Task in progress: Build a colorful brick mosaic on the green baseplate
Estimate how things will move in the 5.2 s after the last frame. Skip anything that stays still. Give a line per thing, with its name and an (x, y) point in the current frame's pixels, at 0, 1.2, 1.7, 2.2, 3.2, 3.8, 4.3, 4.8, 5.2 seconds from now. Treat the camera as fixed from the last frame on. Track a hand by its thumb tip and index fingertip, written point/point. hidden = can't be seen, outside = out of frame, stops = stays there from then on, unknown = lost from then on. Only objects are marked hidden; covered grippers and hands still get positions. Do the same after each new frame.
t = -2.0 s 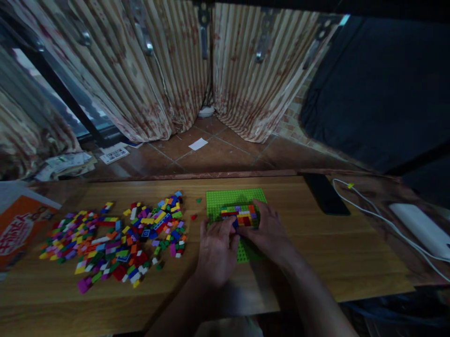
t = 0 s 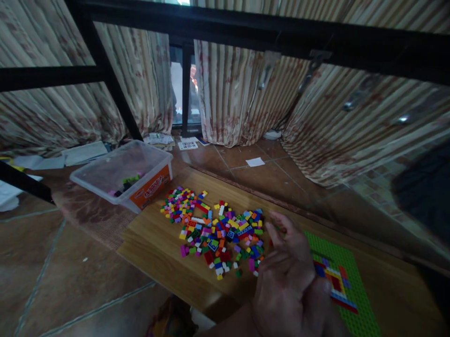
red brick: hidden hidden (266, 217) (280, 232) (277, 234) (266, 228) (235, 204) (251, 214) (258, 217)
left hand: (325, 284)/(318, 298) (243, 220)/(240, 242) (256, 216)/(255, 216) (289, 237)/(291, 240) (282, 235)/(285, 241) (269, 229)/(274, 234) (242, 208)/(243, 212) (258, 219)/(251, 214) (267, 221)/(258, 215)
right hand: (269, 224)/(268, 213) (200, 208)/(200, 206) (262, 223)/(266, 220) (288, 237)/(281, 232) (289, 230)/(281, 231) (273, 236)/(273, 245) (263, 233)/(261, 236) (248, 241)/(242, 230) (254, 243)/(248, 230)

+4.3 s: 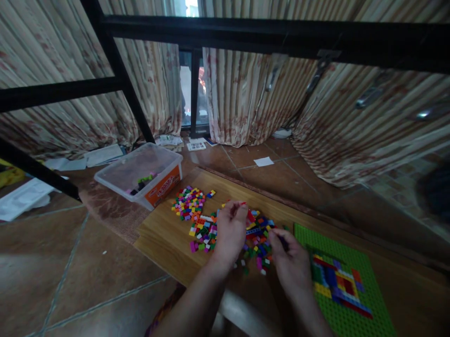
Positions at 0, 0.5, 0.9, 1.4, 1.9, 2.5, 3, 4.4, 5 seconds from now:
red brick: (243, 203) (258, 213) (265, 216) (299, 235) (324, 270) (328, 269) (330, 270) hidden (328, 274)
left hand: (250, 207)/(251, 212) (265, 219)/(259, 213) (274, 220)/(266, 214) (303, 236)/(297, 226) (321, 263)/(321, 257) (321, 270)/(330, 265) (318, 270)/(326, 262) (319, 271)/(320, 263) (321, 277)/(324, 267)
right hand: (271, 232)/(268, 235) (255, 240)/(250, 229) (261, 242)/(256, 229) (311, 247)/(299, 235) (327, 279)/(319, 265) (333, 286)/(324, 278) (337, 288)/(328, 278) (333, 268)/(351, 261) (362, 273)/(352, 266)

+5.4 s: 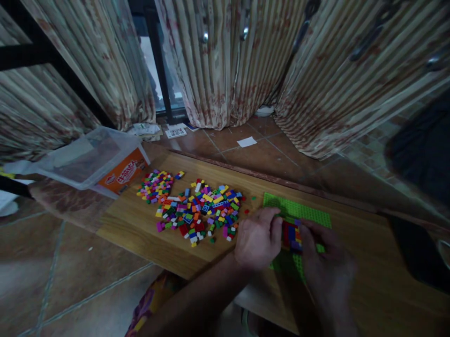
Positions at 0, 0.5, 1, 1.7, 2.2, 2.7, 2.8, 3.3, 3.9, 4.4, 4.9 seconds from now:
magenta brick: (226, 231) (226, 232) (222, 233) (267, 228) (307, 224) (295, 238) (294, 239) (292, 241) stops
left hand: (278, 218)/(282, 212) (215, 176)/(218, 175) (209, 176)/(214, 176) (219, 178)/(220, 175) (272, 228)/(276, 226) (279, 247)/(284, 237) (280, 249)/(283, 237) (282, 248)/(282, 239) (283, 248)/(282, 237) (280, 245)/(283, 238) (284, 242)/(283, 240)
right hand: (303, 228)/(300, 223) (227, 238)/(224, 227) (220, 237)/(219, 226) (219, 232)/(217, 233) (309, 225)/(302, 221) (296, 241)/(290, 238) (295, 241)/(290, 239) (295, 244)/(289, 240) (298, 249)/(290, 240) stops

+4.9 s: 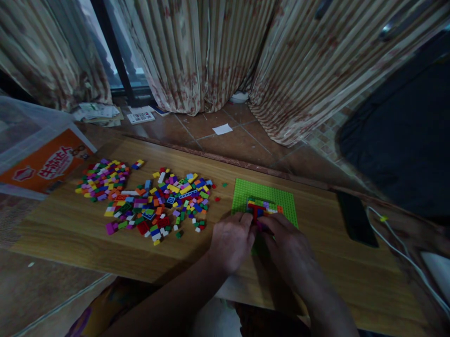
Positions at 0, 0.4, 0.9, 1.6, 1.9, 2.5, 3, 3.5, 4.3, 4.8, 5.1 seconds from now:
right hand: (266, 230)/(256, 226) (264, 230)/(257, 225) (262, 228)/(255, 224) (261, 229)/(256, 226) (262, 232)/(256, 224) (262, 231)/(258, 226) (263, 231)/(260, 221) (262, 225)/(258, 226) stops

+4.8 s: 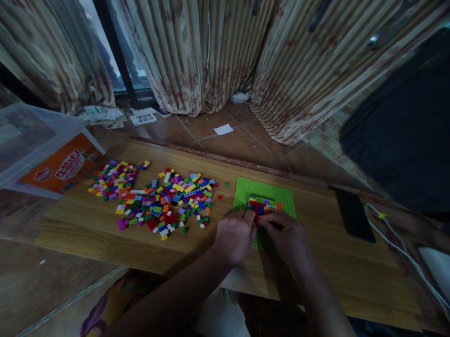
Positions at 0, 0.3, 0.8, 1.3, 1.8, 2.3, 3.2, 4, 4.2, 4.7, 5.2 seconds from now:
left hand: (252, 227)/(253, 219) (254, 227)/(255, 221) (221, 195)/(229, 196) (146, 159)/(153, 168) (162, 162)/(167, 167) (163, 163)/(167, 171) (164, 163)/(167, 167) (247, 226)/(251, 225) stops
right hand: (260, 219)/(257, 222) (260, 221)/(259, 221) (232, 216)/(229, 214) (187, 221)/(181, 212) (178, 218)/(177, 208) (190, 217)/(182, 212) (189, 215)/(189, 215) (268, 227)/(264, 227) (268, 227)/(264, 227) (267, 225)/(266, 229) (267, 225)/(264, 231)

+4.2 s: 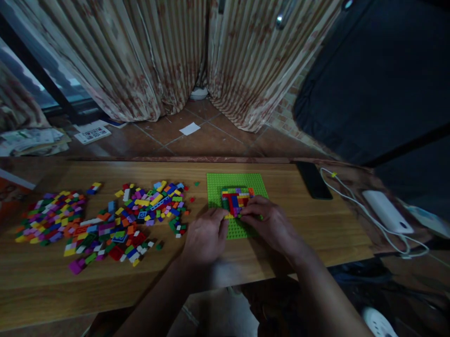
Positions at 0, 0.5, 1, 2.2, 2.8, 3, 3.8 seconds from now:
small white brick: (184, 227) (184, 227) (184, 227) (184, 227) hidden hidden (236, 214)
left hand: (225, 220)/(229, 218) (225, 221)/(230, 217) (225, 222)/(230, 220) (124, 179)/(132, 184) (132, 183)/(140, 184) (142, 185)/(148, 185) (228, 235)/(230, 218)
right hand: (243, 216)/(239, 217) (243, 215)/(242, 218) (242, 215)/(241, 221) (190, 234)/(182, 237) (178, 234)/(174, 240) (178, 232)/(173, 237) (236, 216)/(233, 216)

